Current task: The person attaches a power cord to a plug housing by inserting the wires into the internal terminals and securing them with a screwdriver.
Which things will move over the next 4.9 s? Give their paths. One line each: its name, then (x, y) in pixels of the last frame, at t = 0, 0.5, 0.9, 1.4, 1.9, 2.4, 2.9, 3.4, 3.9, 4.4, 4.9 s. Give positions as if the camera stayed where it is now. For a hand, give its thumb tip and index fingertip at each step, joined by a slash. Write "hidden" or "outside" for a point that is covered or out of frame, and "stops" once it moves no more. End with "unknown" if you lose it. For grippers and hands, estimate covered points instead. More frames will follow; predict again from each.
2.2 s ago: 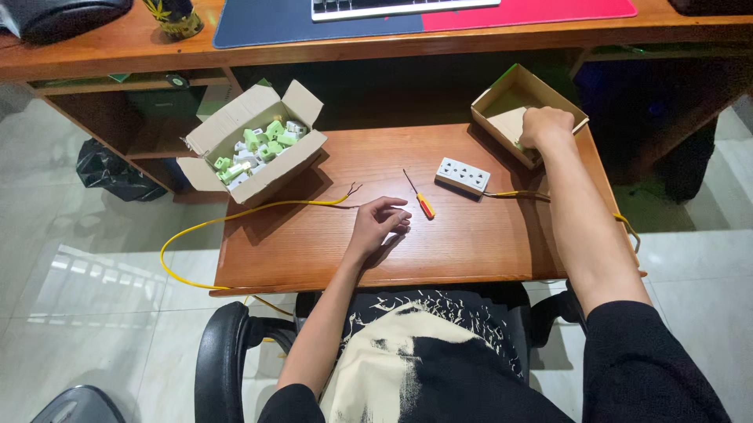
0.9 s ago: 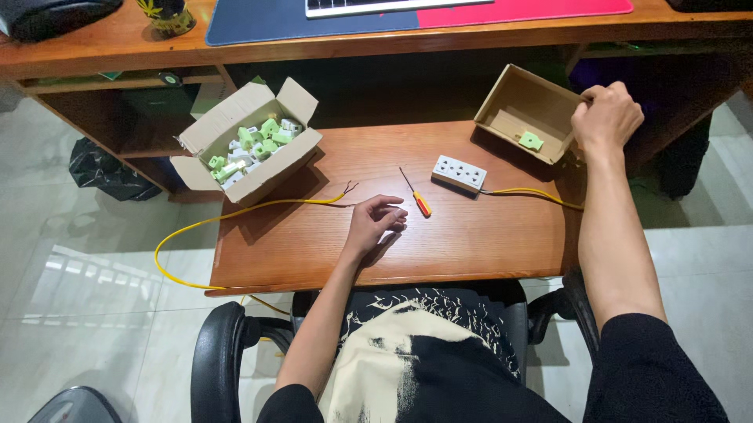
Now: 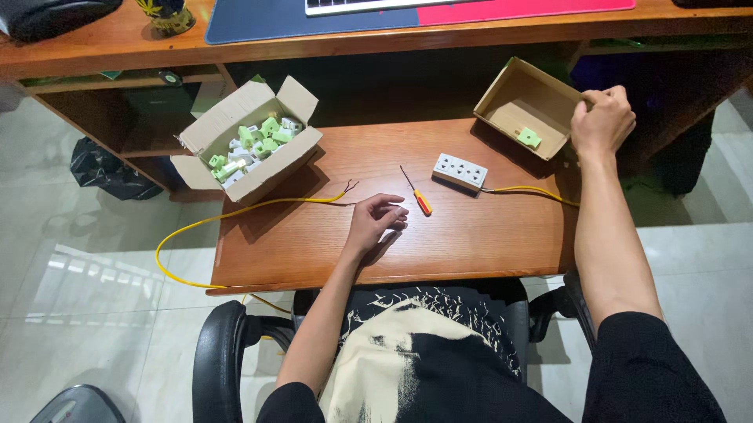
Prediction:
red and yellow screwdriver: (419, 196) (419, 196) (419, 196) (416, 201) (417, 199) (417, 201) (416, 199) (416, 200) (416, 199) (442, 183) (433, 194)
green plug housing: hidden hidden hidden hidden (345, 137) (390, 194) (407, 214) (385, 199) (398, 212) (391, 191) (399, 193)
left hand: (403, 211)/(405, 202) (402, 212)/(406, 204) (377, 202)/(377, 191) (279, 145)/(283, 137) (348, 147)/(339, 142) (397, 202)/(386, 184) (409, 226)/(408, 206) (395, 211)/(386, 197) (407, 227)/(400, 204) (398, 197)/(394, 178) (402, 199)/(406, 193)
right hand: (586, 101)/(581, 93) (580, 82)/(594, 68) (445, 206)/(438, 188) (428, 233)/(420, 211) (428, 232)/(420, 209) (428, 232)/(421, 209) (427, 231)/(419, 210) (426, 231)/(420, 211) (428, 229)/(419, 209) (452, 186)/(446, 179) (438, 195)/(435, 188)

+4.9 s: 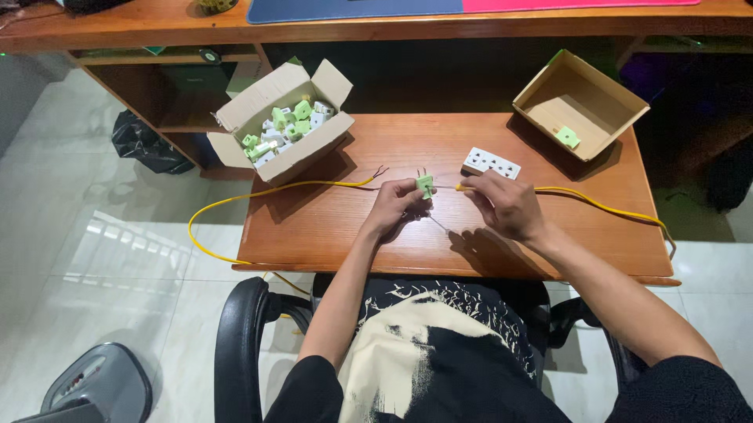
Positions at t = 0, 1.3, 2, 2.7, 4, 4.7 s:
right hand: (466, 189)/(463, 183) (448, 196)/(456, 190) (452, 190)/(454, 179) (456, 191)/(445, 174) stops

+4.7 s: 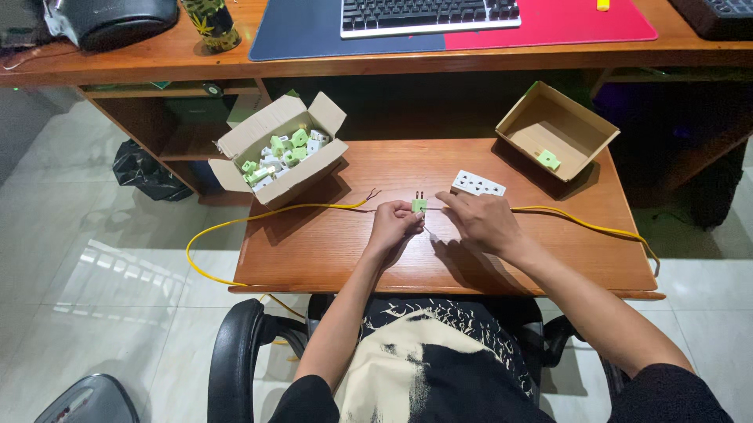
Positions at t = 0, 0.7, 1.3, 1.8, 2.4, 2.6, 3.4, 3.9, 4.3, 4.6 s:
left hand: (424, 214)/(420, 210) (424, 215)/(420, 210) (423, 216)/(419, 210) (424, 215)/(420, 210) (423, 214)/(419, 210) (422, 211)/(418, 208) (422, 208)/(417, 206) (417, 204)/(417, 204) (414, 200)/(411, 197) (413, 201)/(412, 197)
right hand: (443, 215)/(435, 193) (446, 214)/(434, 193) (446, 214)/(435, 190) (445, 219)/(433, 193) (443, 219)/(431, 191) (445, 211)/(437, 194) (423, 218)/(421, 194) (415, 216)/(416, 192) stops

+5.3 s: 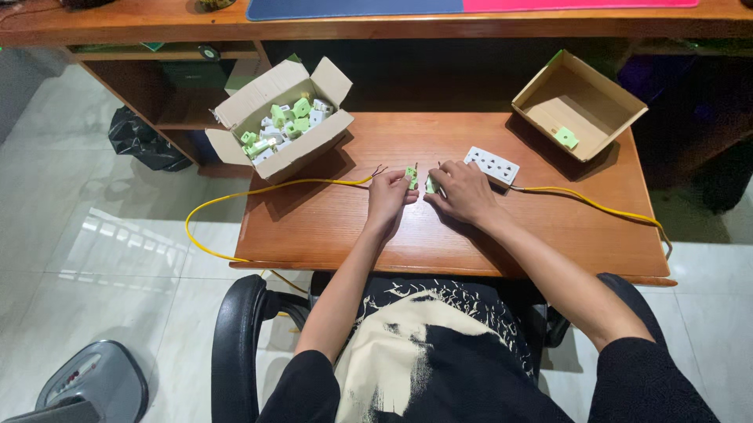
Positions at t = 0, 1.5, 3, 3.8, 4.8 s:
left hand: (410, 177)/(410, 172) (421, 187)/(422, 170) stops
right hand: (427, 195)/(429, 173) (436, 182)/(436, 180) (470, 167)/(464, 166) (461, 171)/(457, 176) (461, 169)/(457, 175)

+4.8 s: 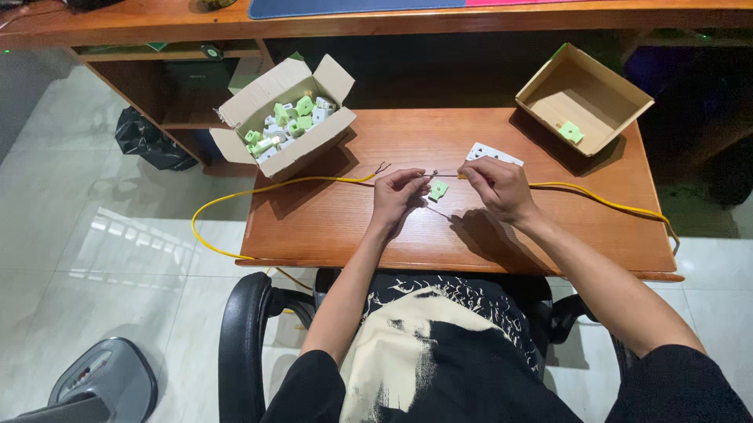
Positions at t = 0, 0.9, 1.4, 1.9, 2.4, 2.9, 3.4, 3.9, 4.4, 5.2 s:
red and yellow screwdriver: (464, 175) (463, 172) (466, 172) (467, 173) (467, 170) (467, 172) (467, 170) (467, 172) (480, 155) (482, 157)
right hand: (464, 167)/(460, 173) (462, 175)/(456, 158) (469, 169)/(460, 153) (470, 167)/(461, 160) (471, 173)/(462, 149) (474, 163)/(463, 158) (468, 176)/(462, 152) (469, 169)/(462, 160) (486, 153)/(478, 145) (484, 153)/(478, 147)

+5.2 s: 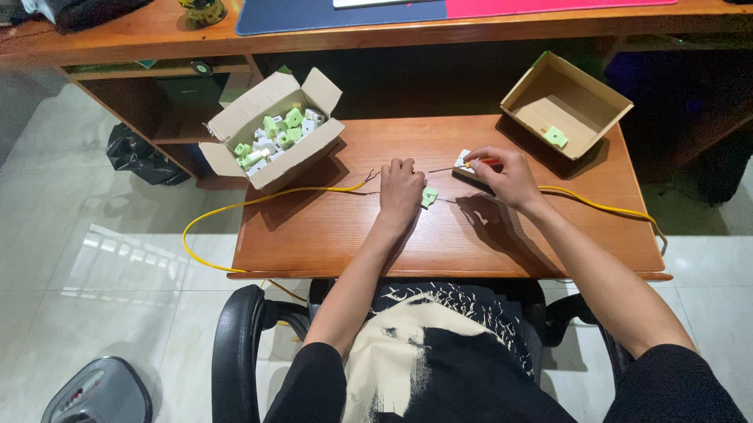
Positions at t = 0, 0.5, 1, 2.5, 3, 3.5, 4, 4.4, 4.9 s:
red and yellow screwdriver: (468, 165) (467, 163) (459, 169) (452, 180) stops
right hand: (470, 160)/(464, 155) (471, 160)/(465, 154) (465, 165)/(459, 159) (449, 179)/(443, 175) stops

